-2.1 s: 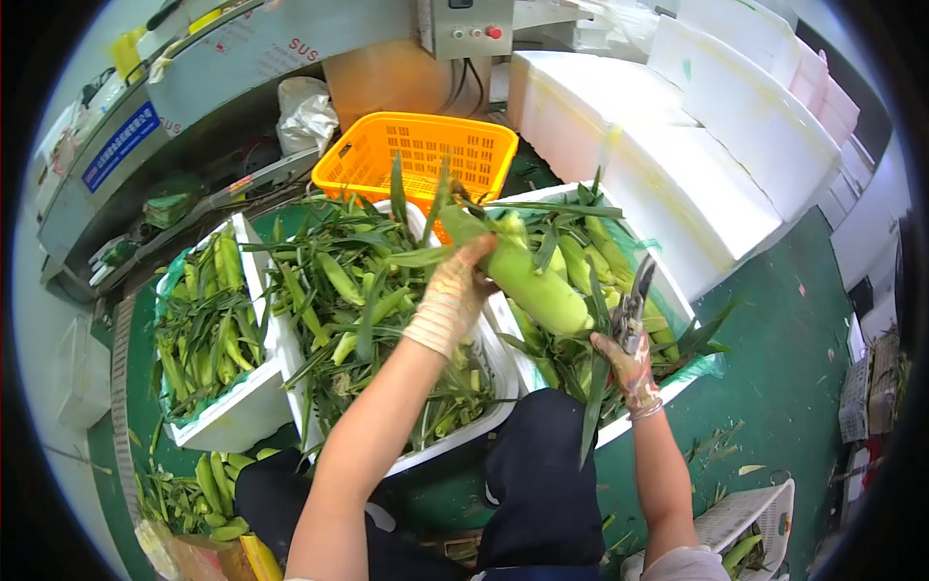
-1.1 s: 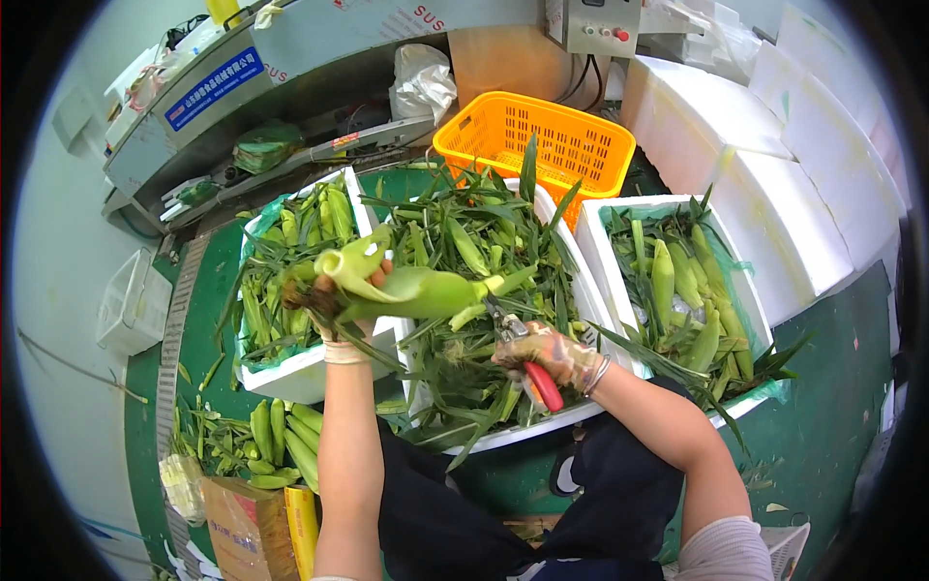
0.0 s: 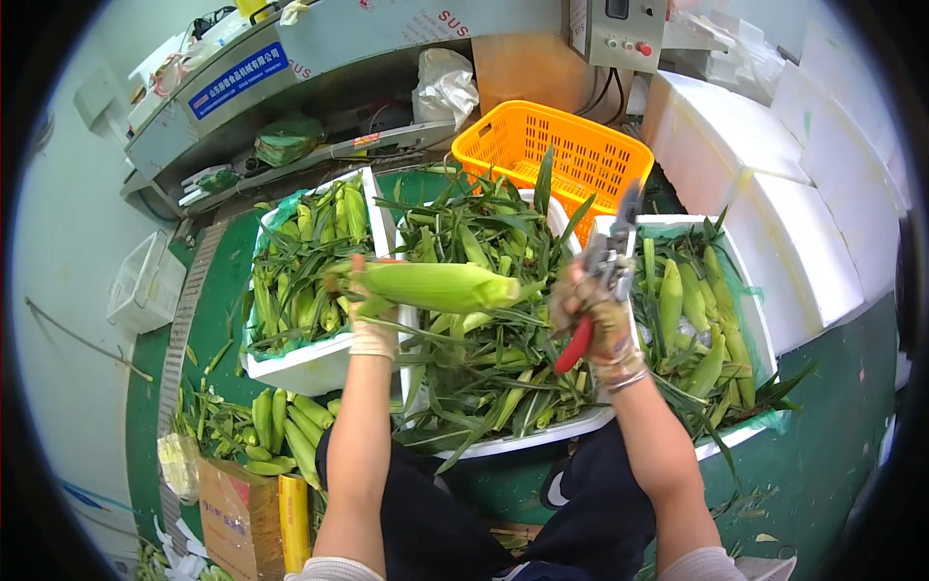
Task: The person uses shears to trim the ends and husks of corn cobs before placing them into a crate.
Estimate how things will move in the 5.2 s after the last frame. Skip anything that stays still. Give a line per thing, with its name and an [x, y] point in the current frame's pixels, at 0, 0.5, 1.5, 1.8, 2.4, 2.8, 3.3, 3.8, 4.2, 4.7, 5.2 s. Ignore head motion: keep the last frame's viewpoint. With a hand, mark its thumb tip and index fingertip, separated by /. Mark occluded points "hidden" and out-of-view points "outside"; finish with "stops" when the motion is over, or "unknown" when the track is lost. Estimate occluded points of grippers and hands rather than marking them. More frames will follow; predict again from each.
red-handled pruning shears: [604, 273] [543, 312] [533, 321] [490, 371] [688, 311] [711, 311] [565, 203] [482, 380] [507, 358] [519, 329] [506, 348]
green corn cob: [433, 286] [502, 293] [430, 338] [425, 358] [237, 384] [239, 386] stops
green corn cob: [669, 302] [669, 302] [669, 302] [669, 302] [681, 290] [677, 284] [518, 267] [400, 284] [419, 281] [419, 313] [415, 326]
left hand: [347, 261]/[376, 265] [407, 247]/[413, 255] [454, 343]/[443, 313] [417, 317]/[449, 332] [239, 376]/[230, 370] [228, 295]/[227, 282] [504, 306]/[486, 267] [358, 252]/[376, 256] [371, 248]/[383, 255] [387, 249]/[408, 258] [448, 303]/[436, 289]
right hand: [576, 285]/[576, 277] [511, 328]/[528, 307] [515, 338]/[523, 336] [470, 396]/[473, 378] [665, 318]/[680, 321] [689, 323]/[711, 308] [579, 251]/[597, 220] [465, 407]/[466, 382] [492, 371]/[504, 368] [493, 358]/[513, 329] [488, 380]/[514, 333]

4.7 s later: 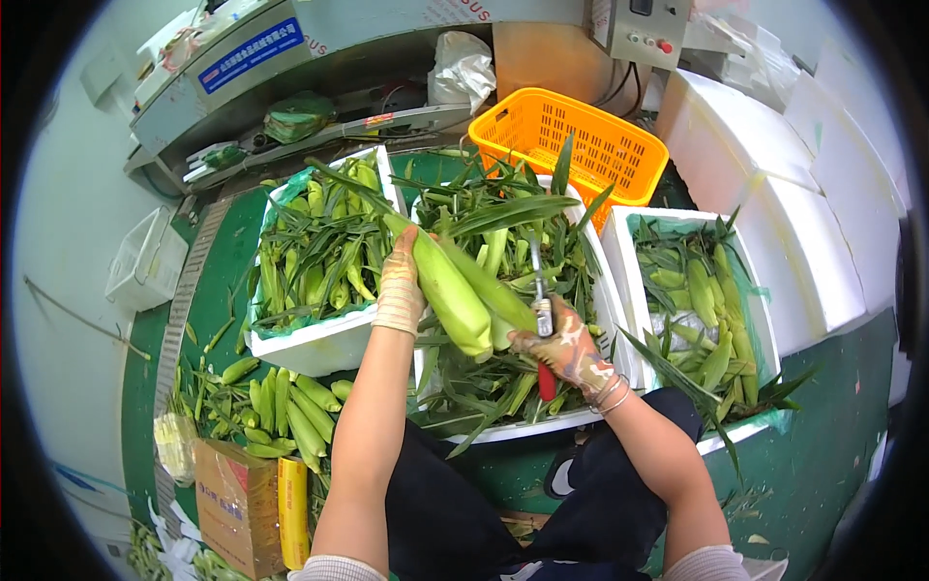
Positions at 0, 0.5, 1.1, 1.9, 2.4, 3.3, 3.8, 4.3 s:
red-handled pruning shears: [543, 312] [528, 331] [540, 350] [545, 330] [476, 384] [577, 276] [590, 289] [554, 288]
green corn cob: [447, 290] [439, 305] [455, 346] [475, 354] [438, 349] [517, 331] [497, 309] [520, 357]
left hand: [409, 225]/[428, 236] [469, 283]/[455, 269] [443, 311]/[465, 318] [414, 298]/[480, 311] [387, 269]/[438, 286] [512, 341]/[493, 307] [447, 265]/[487, 271] [525, 340]/[511, 324]
right hand: [516, 341]/[535, 312] [510, 363]/[535, 317] [523, 384]/[523, 368] [517, 356]/[525, 353] [442, 420]/[452, 370] [541, 294]/[553, 278] [554, 310]/[563, 288] [529, 291]/[550, 287]

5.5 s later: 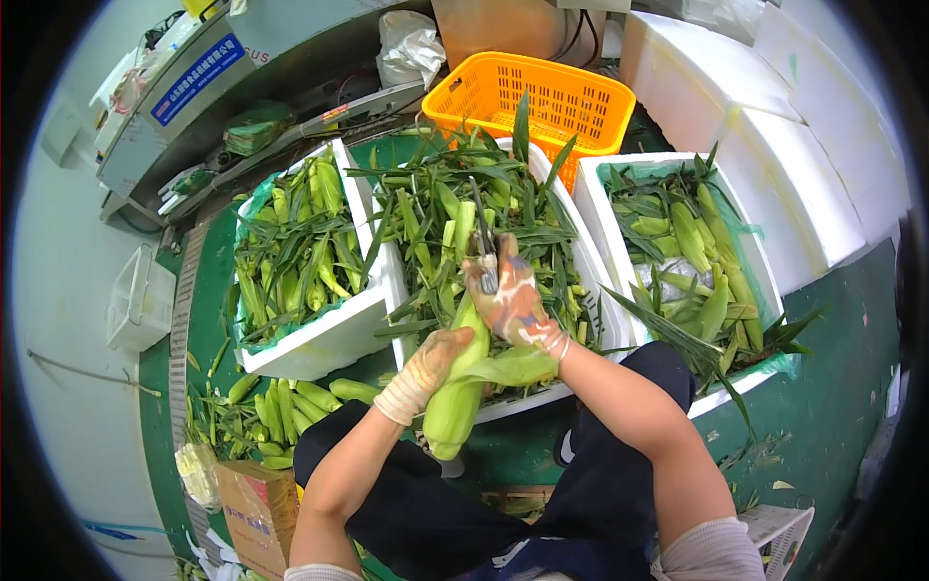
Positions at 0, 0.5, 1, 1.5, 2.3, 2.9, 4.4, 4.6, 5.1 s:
red-handled pruning shears: [486, 261] [488, 225] [707, 250] [688, 248] [481, 285] [503, 293] [502, 292] [513, 280] [489, 336]
green corn cob: [459, 381] [455, 377] [242, 396] hidden hidden hidden hidden hidden hidden
green corn cob: [690, 237] [690, 237] [685, 231] [667, 227] [343, 297] [376, 259] [417, 283] [418, 286] [412, 320]
left hand: [459, 340]/[478, 350] [451, 357]/[476, 360] [245, 393]/[247, 389] unknown
right hand: [464, 271]/[484, 249] [491, 248]/[509, 231] [697, 247]/[717, 247] [680, 250]/[698, 247] [491, 307]/[504, 280] [473, 310]/[482, 306] [486, 324]/[501, 276] [505, 308]/[513, 291] [468, 373]/[478, 335]

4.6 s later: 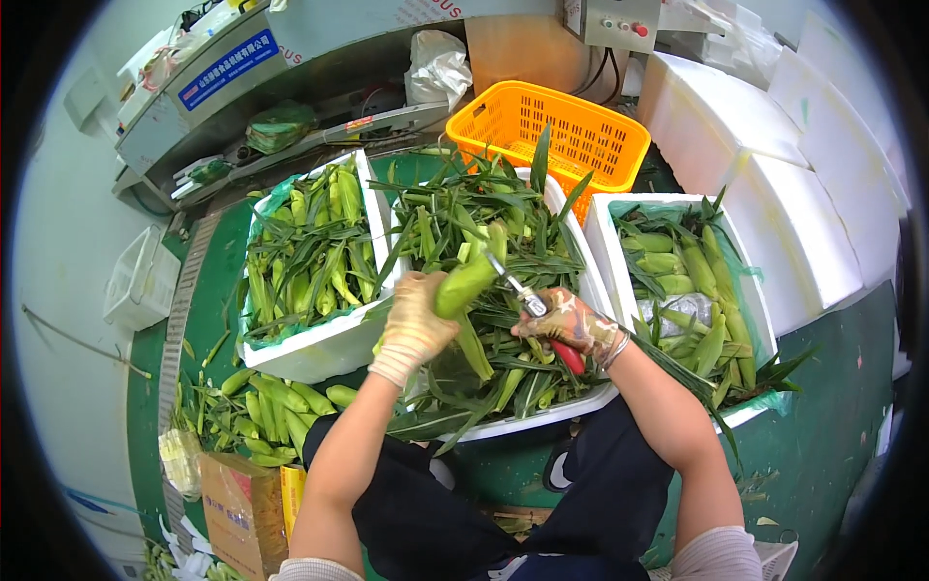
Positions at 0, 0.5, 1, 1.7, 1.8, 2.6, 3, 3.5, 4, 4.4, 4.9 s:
red-handled pruning shears: [533, 304] [505, 353] [575, 298] [734, 313] [757, 303] [521, 297] [533, 304] [529, 324] [537, 335] [531, 296] [567, 270]
green corn cob: [447, 298] [443, 326] [338, 348] hidden hidden hidden hidden hidden hidden hidden hidden
green corn cob: [708, 346] [708, 346] [708, 346] [718, 307] [740, 289] [442, 252] [448, 268] [474, 292] [488, 298] [489, 287] [479, 305]
left hand: [455, 319]/[445, 276] [424, 282]/[454, 282] [301, 318]/[310, 304] [159, 333]/[166, 329] [182, 305]/[190, 297] [419, 297]/[404, 267] [424, 321]/[411, 287] [443, 353]/[428, 313] [447, 348]/[439, 310] [442, 337]/[436, 293] [437, 330]/[436, 295]
right hand: [523, 329]/[531, 313] [482, 385]/[494, 352] [560, 316]/[577, 310] [720, 313]/[735, 312] [731, 295]/[749, 288] [500, 325]/[534, 278] [510, 332]/[536, 284] [504, 337]/[516, 317] [515, 331]/[533, 324] [520, 307]/[529, 303] [540, 290]/[571, 254]

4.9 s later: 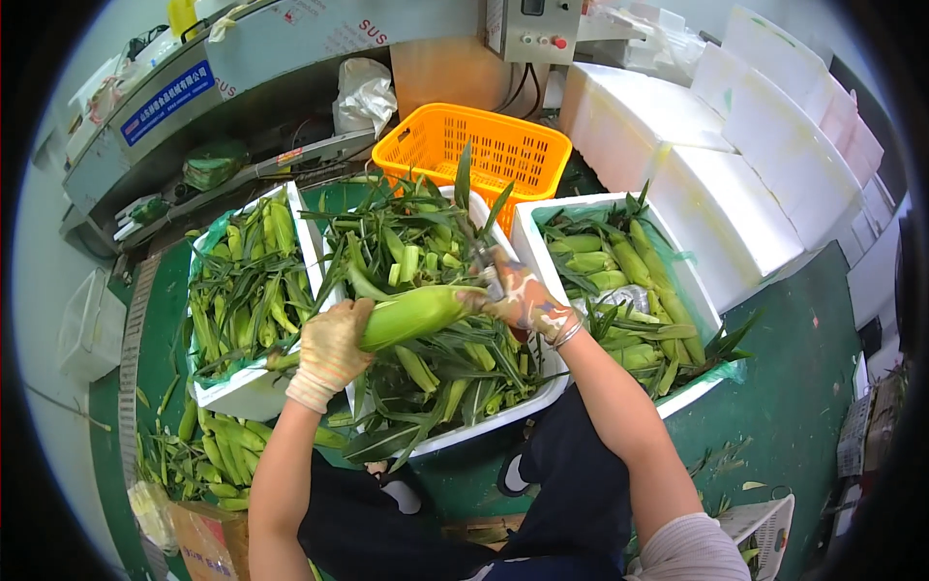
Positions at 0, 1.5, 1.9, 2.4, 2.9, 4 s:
red-handled pruning shears: [489, 276] [512, 229] [598, 190] [508, 274] [475, 303] [499, 263]
green corn cob: [406, 317] [421, 294] [322, 348] [332, 299] [447, 257] [386, 314]
left hand: [372, 348]/[367, 314] [399, 359]/[381, 340] [302, 391]/[317, 378] [314, 339]/[301, 298] [400, 286]/[385, 257] [399, 349]/[368, 318]
right hand: [466, 298]/[492, 261] [484, 238]/[497, 224] [550, 204]/[563, 199] [487, 290]/[512, 271] [447, 316]/[459, 287] [489, 276]/[512, 256]

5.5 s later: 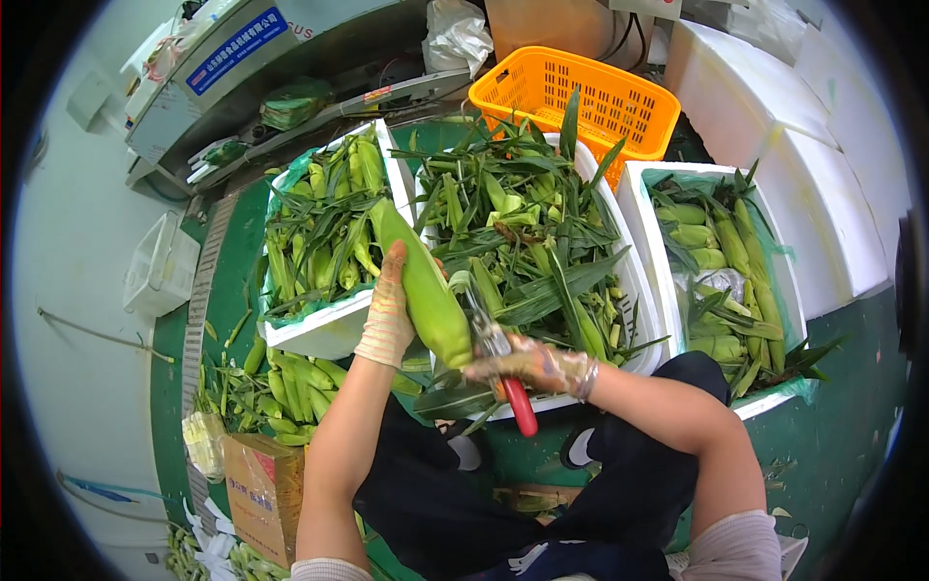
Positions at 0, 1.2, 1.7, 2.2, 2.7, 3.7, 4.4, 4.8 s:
red-handled pruning shears: [495, 349] [766, 334] [784, 348] [752, 241] [553, 284] [550, 299] [548, 334] [566, 290]
green corn cob: hidden [745, 364] [762, 333] [663, 200] [445, 216] [446, 306] [463, 290] [455, 316]
bunch of loose corn husks and leaves: [544, 305] [544, 305] [532, 336] [524, 311] [508, 340] stops
left hand: [392, 246]/[423, 254] [341, 270]/[333, 252] [524, 369]/[517, 350] [516, 362]/[506, 340] [451, 241]/[433, 218] [448, 322]/[470, 293] [480, 289]/[462, 258] [478, 320]/[467, 275]
right hand: [472, 372]/[479, 358] [768, 337]/[778, 331] [775, 346]/[787, 343] [719, 268]/[747, 226] [521, 318]/[563, 251] [518, 330]/[542, 301] [523, 370]/[545, 326] [548, 319]/[557, 313]

